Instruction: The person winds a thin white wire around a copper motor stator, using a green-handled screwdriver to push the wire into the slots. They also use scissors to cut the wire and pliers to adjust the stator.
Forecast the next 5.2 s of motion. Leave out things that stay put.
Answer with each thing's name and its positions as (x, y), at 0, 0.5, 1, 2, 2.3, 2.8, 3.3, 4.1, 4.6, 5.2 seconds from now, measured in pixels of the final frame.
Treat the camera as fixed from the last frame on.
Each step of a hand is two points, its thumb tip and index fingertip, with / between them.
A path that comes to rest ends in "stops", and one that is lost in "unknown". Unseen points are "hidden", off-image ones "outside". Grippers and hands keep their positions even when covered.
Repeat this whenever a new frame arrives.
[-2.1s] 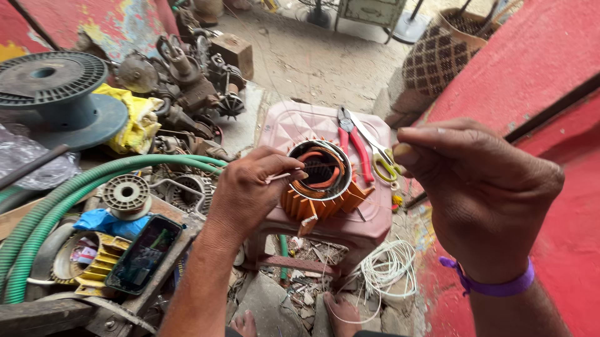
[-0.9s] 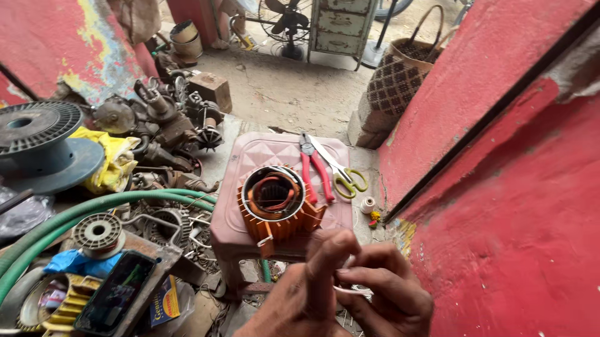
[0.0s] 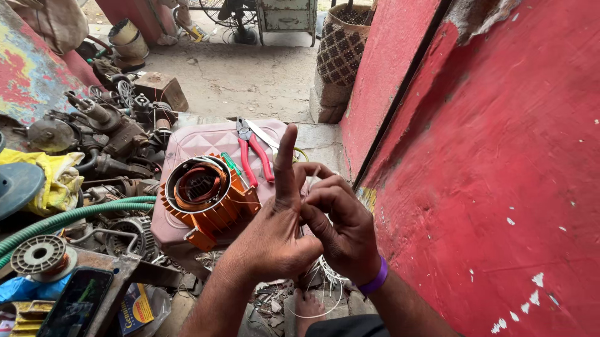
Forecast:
short white wire sleeve: (313, 178) (315, 182) (317, 184) (385, 153) (394, 151) (392, 153) (383, 158) (371, 172) (354, 176) (313, 191)
left hand: (310, 242)/(287, 122) (278, 183)/(277, 181) (300, 184)/(303, 184) (334, 186)/(336, 169) (340, 189)/(339, 173) (342, 191)/(341, 175) (342, 190)/(341, 167) (304, 197)/(301, 135) (287, 193)/(286, 188) (277, 202)/(270, 189)
right hand: (302, 211)/(306, 208) (332, 190)/(333, 181) (322, 184)/(319, 183) (376, 166)/(402, 138) (383, 164)/(404, 136) (377, 166)/(399, 139) (367, 173)/(391, 139) (339, 183)/(397, 131) (320, 181)/(372, 133) (291, 194)/(331, 140)

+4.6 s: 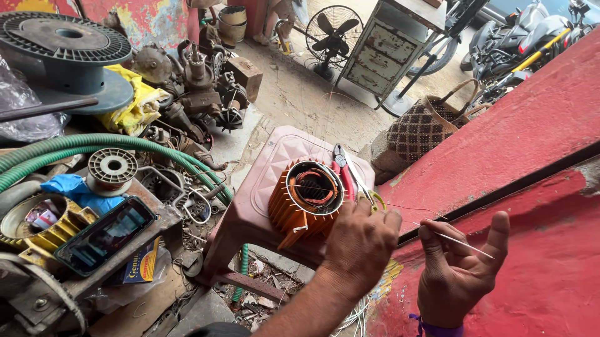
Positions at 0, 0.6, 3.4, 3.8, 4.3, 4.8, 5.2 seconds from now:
orange finned motor stator with copper windings: (308, 198) (308, 198) (287, 203) (294, 201) (293, 200) (312, 182) (316, 186)
green-handled screwdriver: (336, 174) (336, 174) (336, 174) (336, 174) (336, 174) (336, 174) (347, 204)
short white wire sleeve: (463, 244) (416, 237) (341, 201) stops
left hand: (387, 227)/(388, 222) (372, 230)/(371, 216) (293, 245)/(307, 232) (304, 242)/(316, 227) (301, 245)/(324, 228) (304, 230)/(335, 192) (316, 229)/(331, 209)
right hand: (425, 232)/(499, 217) (390, 229)/(455, 204) unknown

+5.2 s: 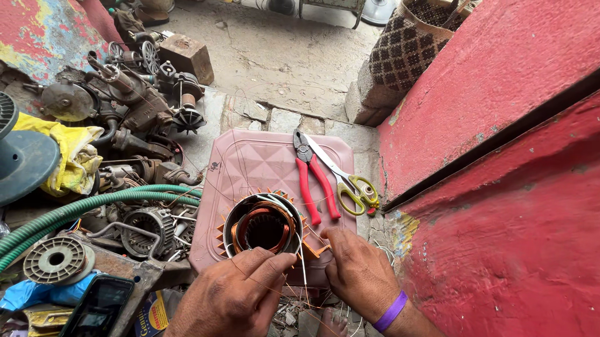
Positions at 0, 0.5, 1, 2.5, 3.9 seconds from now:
green-handled screwdriver: (314, 234) (431, 175) (368, 184) (349, 180) (315, 193)
left hand: (280, 287)/(290, 257) (297, 288)/(285, 274) (259, 230)/(266, 195) (250, 229)/(278, 202) (256, 225)/(281, 199)
right hand: (335, 261)/(325, 236) (436, 229)/(413, 230) (329, 216)/(329, 201) (308, 213)/(312, 203) (296, 219)/(299, 211)

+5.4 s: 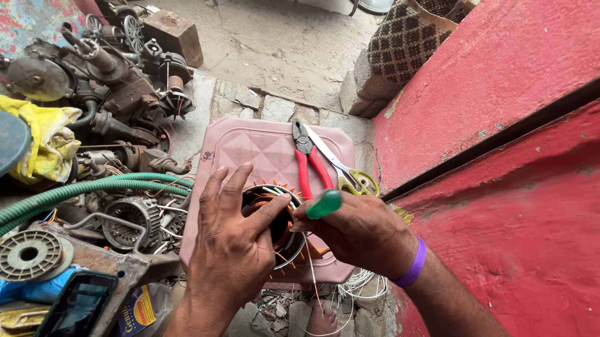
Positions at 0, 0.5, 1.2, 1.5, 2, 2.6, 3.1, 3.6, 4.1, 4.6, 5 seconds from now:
orange finned motor stator with copper windings: (272, 227) (251, 255) (225, 275) (225, 263) (210, 263) (200, 263) (219, 261) (191, 300) outside (137, 335) outside
green-handled screwdriver: (316, 208) (302, 214) (341, 248) (362, 171) (311, 183) (377, 154) hidden hidden hidden hidden hidden
left hand: (260, 226)/(285, 196) (262, 227)/(286, 198) (269, 235)/(291, 205) (271, 241)/(295, 212) (279, 241)/(291, 219) (276, 244)/(283, 212) (266, 236)/(272, 192) (267, 240)/(269, 207) (268, 234)/(268, 203) (273, 233)/(267, 213) (279, 223)/(275, 220)
right hand: (306, 224)/(302, 211) (304, 227)/(298, 216) (314, 244)/(304, 232) (311, 200)/(311, 188) (282, 202)/(271, 194) (354, 195)/(351, 180) (316, 213)/(315, 203) (294, 221)/(292, 214) (280, 231)/(279, 215) (293, 220)/(296, 208) (289, 230)/(297, 213)

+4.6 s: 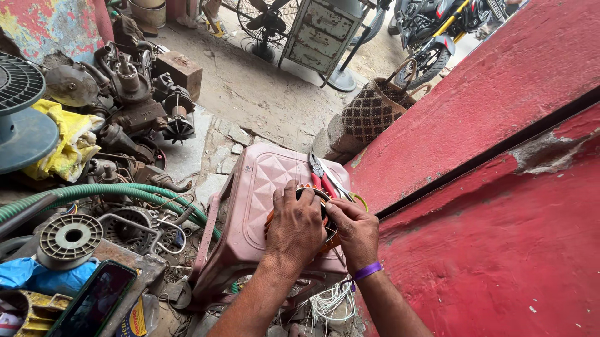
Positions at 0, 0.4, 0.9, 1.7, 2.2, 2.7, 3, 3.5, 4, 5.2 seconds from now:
orange finned motor stator with copper windings: (312, 215) (331, 221) (353, 216) (354, 202) (319, 219) (381, 238) (391, 277) (391, 277) (391, 277) (306, 227)
left hand: (319, 211)/(313, 199) (319, 208)/(315, 207) (321, 205)/(322, 200) (319, 206)/(324, 195) (312, 225)/(310, 213) (317, 198)/(324, 174) (316, 205)/(302, 164) (322, 192)/(314, 160) (309, 225)/(295, 181) (327, 248)/(324, 243)
right hand: (330, 206)/(329, 200) (328, 212)/(331, 203) (333, 208)/(334, 199) (329, 211)/(332, 205) (303, 243)/(300, 240) (332, 206)/(331, 195) (365, 235)/(357, 222) (358, 259)/(349, 262) (359, 279)/(355, 266) (338, 249)/(340, 246)

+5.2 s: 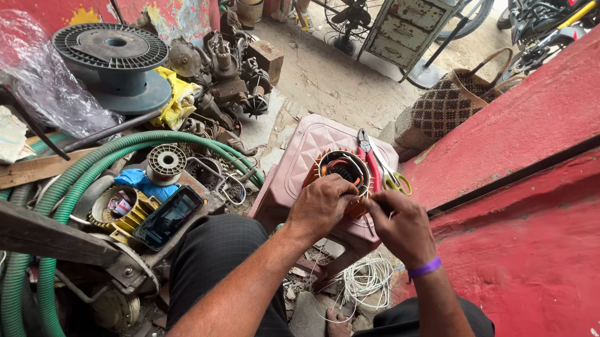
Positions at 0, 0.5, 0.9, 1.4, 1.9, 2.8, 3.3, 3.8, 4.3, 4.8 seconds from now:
orange finned motor stator with copper windings: (341, 178) (336, 179) (340, 181) (345, 175) (346, 179) (336, 174) (320, 180) stops
left hand: (356, 197)/(354, 194) (358, 200)/(353, 196) (355, 199)/(358, 194) (358, 196)/(357, 192) (356, 187)/(354, 183) (328, 159)/(306, 139) (279, 200)/(247, 150) (209, 216)/(209, 208) (276, 210)/(267, 194) (270, 209)/(266, 193)
right hand: (366, 202)/(370, 202) (381, 173)/(385, 177) (378, 208)/(378, 210) (532, 133)/(528, 139) (531, 155)/(541, 148) (330, 230)/(379, 199) (356, 218)/(368, 168) (439, 255)/(443, 241) (265, 336)/(267, 332) unknown

